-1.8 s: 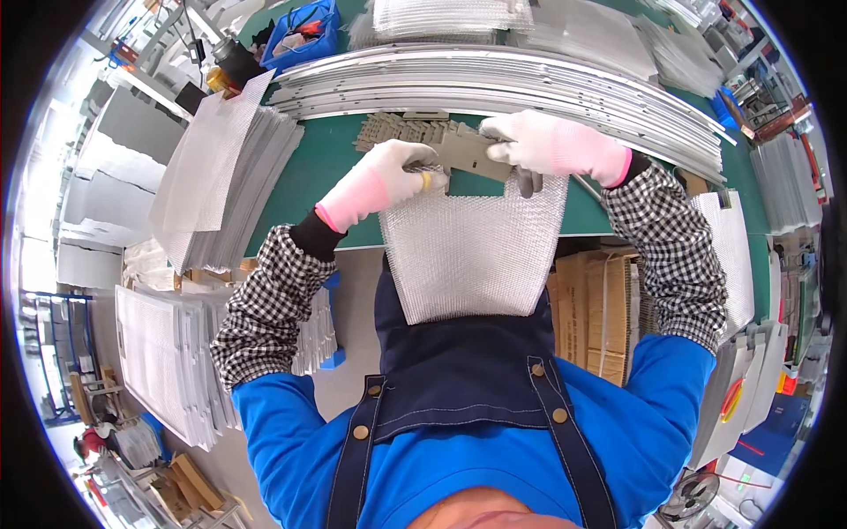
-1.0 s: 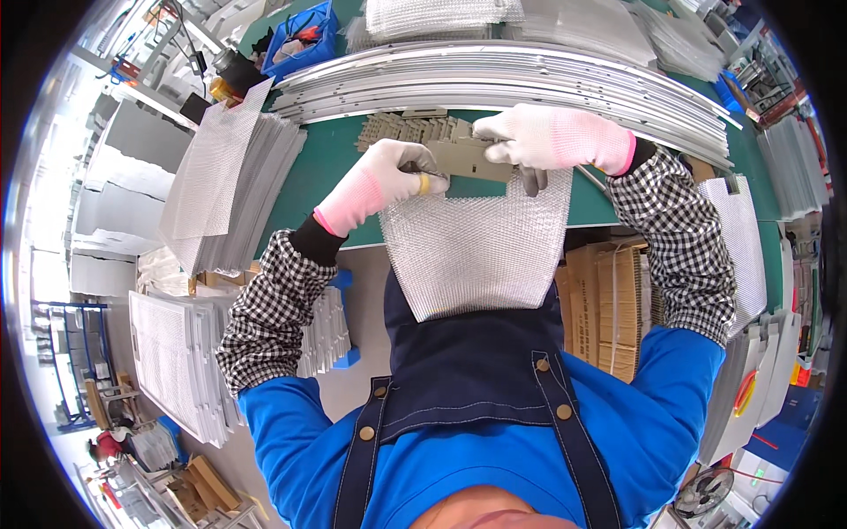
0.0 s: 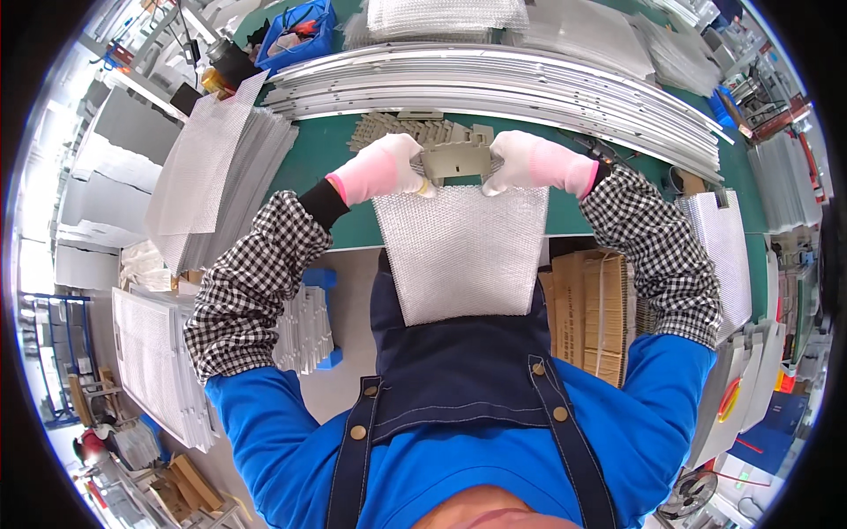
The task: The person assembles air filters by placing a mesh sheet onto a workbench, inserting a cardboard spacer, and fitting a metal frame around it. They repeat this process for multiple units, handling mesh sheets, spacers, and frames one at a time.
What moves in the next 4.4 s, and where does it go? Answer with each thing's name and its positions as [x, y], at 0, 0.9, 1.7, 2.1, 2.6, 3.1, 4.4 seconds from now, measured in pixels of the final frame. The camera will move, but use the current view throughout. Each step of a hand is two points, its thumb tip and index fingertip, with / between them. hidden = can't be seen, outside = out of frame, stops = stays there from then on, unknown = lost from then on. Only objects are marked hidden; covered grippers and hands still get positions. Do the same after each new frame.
silver mesh sheet: [463, 249] [464, 250] [463, 251] [431, 213] [393, 245] [388, 254] [379, 266]
beige rectangular spacer: [458, 160] [461, 179] [457, 177] [390, 140] [310, 239] stops
hammer with black handle: hidden hidden hidden hidden [581, 169] [413, 161] [367, 173]
left hand: [428, 198]/[415, 172] [418, 174]/[427, 154] [412, 200]/[412, 171] [359, 176]/[355, 167] [314, 266]/[287, 241] [408, 249]/[390, 207] [414, 248]/[400, 210]
right hand: [491, 193]/[497, 176] [500, 196]/[487, 161] [487, 180]/[466, 147] [480, 129]/[457, 87] [578, 173]/[575, 157] [409, 168]/[397, 149] [355, 177]/[331, 174]

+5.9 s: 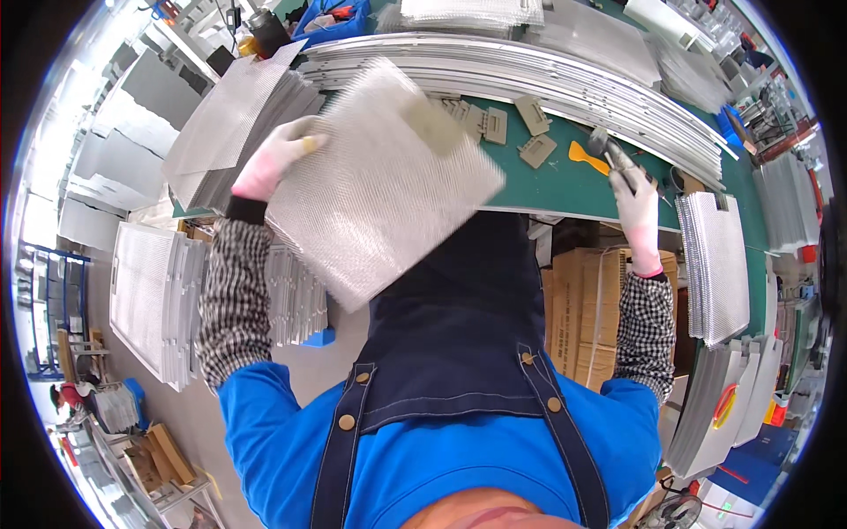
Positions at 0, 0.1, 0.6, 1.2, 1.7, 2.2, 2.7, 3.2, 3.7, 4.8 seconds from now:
silver mesh sheet: [379, 183] [387, 225] [417, 247] [444, 243] [446, 242] [447, 241] [399, 212] [411, 126] [456, 160] [468, 207]
beige rectangular spacer: [433, 127] [457, 185] [489, 207] [528, 238] [527, 237] [524, 235] [465, 170] [394, 29] [453, 73] [466, 140]
hammer with black handle: [618, 165] [593, 174] [470, 153] [451, 149] [475, 149] [598, 187] [600, 177] stops
left hand: [330, 136]/[336, 128] [367, 161]/[367, 154] [422, 212]/[428, 186] [467, 244]/[487, 215] [460, 244]/[480, 214] [461, 181]/[457, 158] [374, 150]/[372, 135] [341, 122]/[336, 110] [394, 165]/[393, 153] [398, 131]/[397, 127]
right hand: [611, 173]/[610, 149] [587, 178]/[582, 157] [476, 162]/[455, 151] [472, 169]/[451, 164] [481, 165]/[462, 161] [589, 192]/[580, 176] [561, 217]/[568, 194] [482, 187]/[502, 143] [515, 229]/[511, 217] [659, 111]/[657, 96]

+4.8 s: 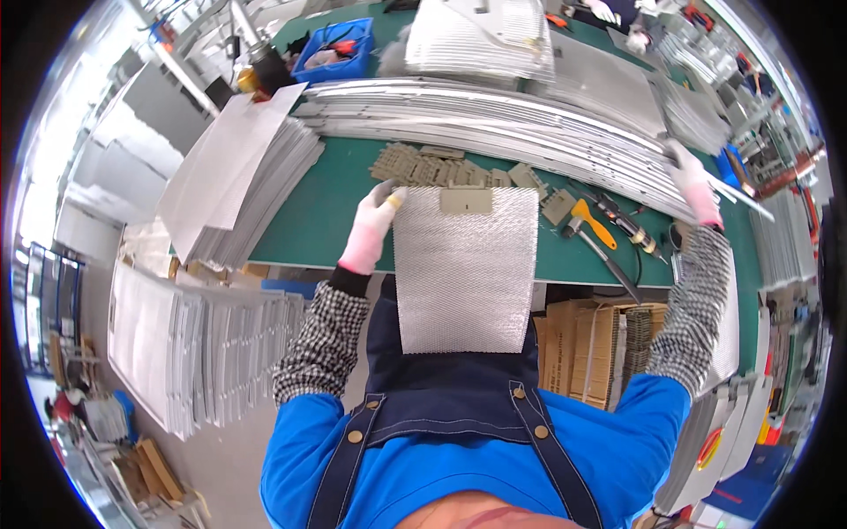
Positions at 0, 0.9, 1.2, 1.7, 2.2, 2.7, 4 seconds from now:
silver mesh sheet: [466, 270] [477, 286] [476, 291] [484, 299] [486, 305] [493, 304] [494, 300]
beige rectangular spacer: [466, 201] [500, 238] [510, 251] [515, 264] [521, 274] [520, 274] [511, 262]
long aluminum frame strip: hidden [419, 211] [440, 227] [457, 241] [461, 248] [468, 245] [490, 239]
left hand: [397, 191]/[396, 184] [442, 221]/[438, 219] [439, 237]/[433, 225] [454, 252]/[436, 244] [480, 265]/[461, 252] [479, 261]/[454, 249] [434, 253]/[428, 225]
right hand: [659, 164]/[659, 147] [478, 224]/[473, 206] [529, 242]/[522, 222] [531, 261]/[526, 239] [525, 272]/[531, 256] [528, 272]/[537, 253] [592, 264]/[594, 256]

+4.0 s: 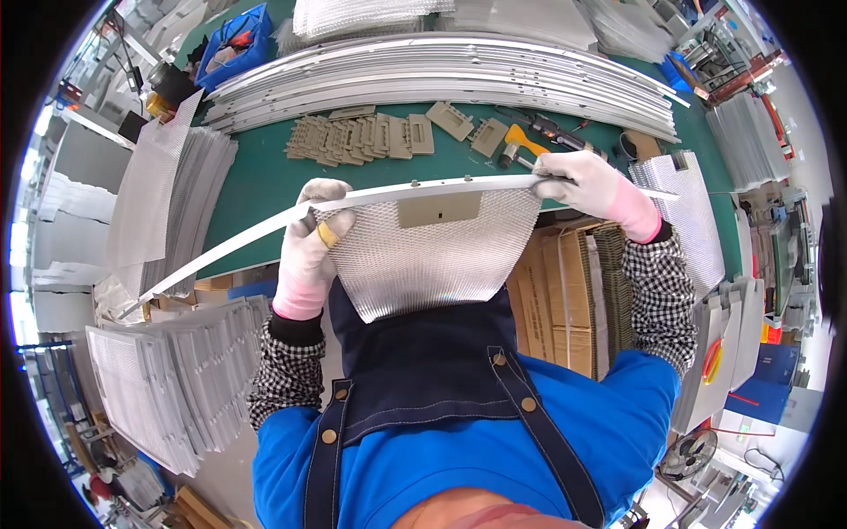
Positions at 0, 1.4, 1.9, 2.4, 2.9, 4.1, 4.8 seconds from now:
silver mesh sheet: [430, 254] [485, 263] [458, 247] [445, 244] [455, 218] [510, 118] [441, 122]
beige rectangular spacer: [439, 209] [474, 201] [450, 172] [436, 164] [470, 127] [589, 15] outside
long aluminum frame strip: [410, 189] [491, 166] [465, 142] [446, 136] [462, 99] outside outside
left hand: [349, 220]/[337, 192] [415, 188]/[389, 161] [403, 158]/[384, 143] [396, 152]/[379, 137] [354, 123]/[341, 101] [439, 27]/[421, 24] [314, 12]/[328, 10]
right hand: [536, 191]/[539, 182] [588, 199]/[585, 185] [555, 157]/[548, 157] [534, 181]/[522, 168] [532, 250]/[525, 236] [602, 180]/[589, 162] [538, 185]/[538, 154]

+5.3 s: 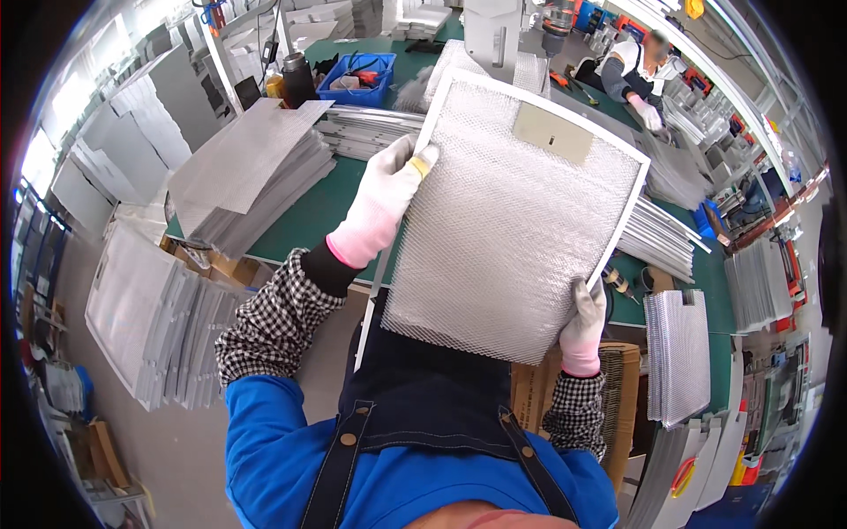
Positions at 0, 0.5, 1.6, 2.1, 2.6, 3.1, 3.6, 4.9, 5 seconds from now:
silver mesh sheet: [506, 227] [513, 223] [533, 227] [557, 210] [594, 197] [585, 174] [442, 324] [417, 332] [417, 331]
beige rectangular spacer: [553, 134] [561, 133] [605, 156] [649, 155] [697, 120] [524, 221] [355, 315] [322, 327] [325, 326]
long aluminum frame strip: [553, 108] [562, 109] [609, 137] [657, 137] [707, 105] [462, 150] [337, 314] [311, 330] [310, 330]
left hand: [434, 149]/[440, 150] [440, 178]/[442, 170] [433, 252]/[435, 243] [433, 236]/[430, 218] [443, 227]/[466, 233] [497, 286]/[493, 261] [415, 240]/[429, 219] [410, 276]/[414, 264] [416, 271]/[418, 258]
right hand: [581, 283]/[573, 262] [583, 274]/[574, 255] [591, 284]/[582, 273] [608, 284]/[601, 271] [650, 274]/[647, 257] [681, 216]/[680, 194] [483, 278]/[475, 269] [443, 272]/[447, 275] [463, 276]/[469, 272]

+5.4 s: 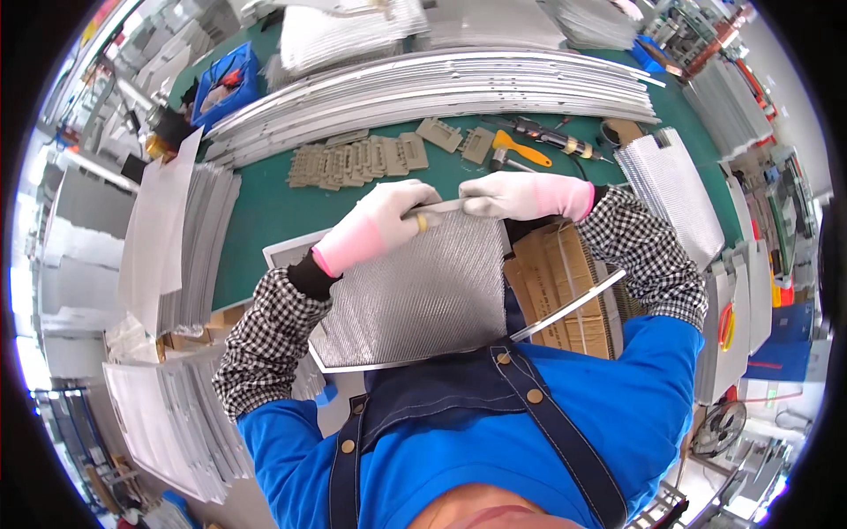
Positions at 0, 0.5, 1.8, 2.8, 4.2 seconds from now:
silver mesh sheet: [408, 291] [398, 297] [400, 310] [401, 300] [390, 311]
beige rectangular spacer: [308, 350] [313, 352] [317, 347] [329, 344] [323, 364]
long aluminum frame strip: [314, 352] [307, 367] [315, 371] [356, 393] [320, 381]
yellow plastic scraper: [520, 148] [520, 148] [336, 272] [453, 242] [533, 155]
left hand: [438, 219]/[434, 207] [412, 214]/[405, 208] [405, 220]/[398, 214] [419, 227]/[413, 220] [399, 232]/[389, 208]
right hand: [464, 210]/[469, 208] [542, 130]/[546, 127] [362, 268]/[346, 259] [485, 235]/[458, 235] [459, 344]/[431, 336]

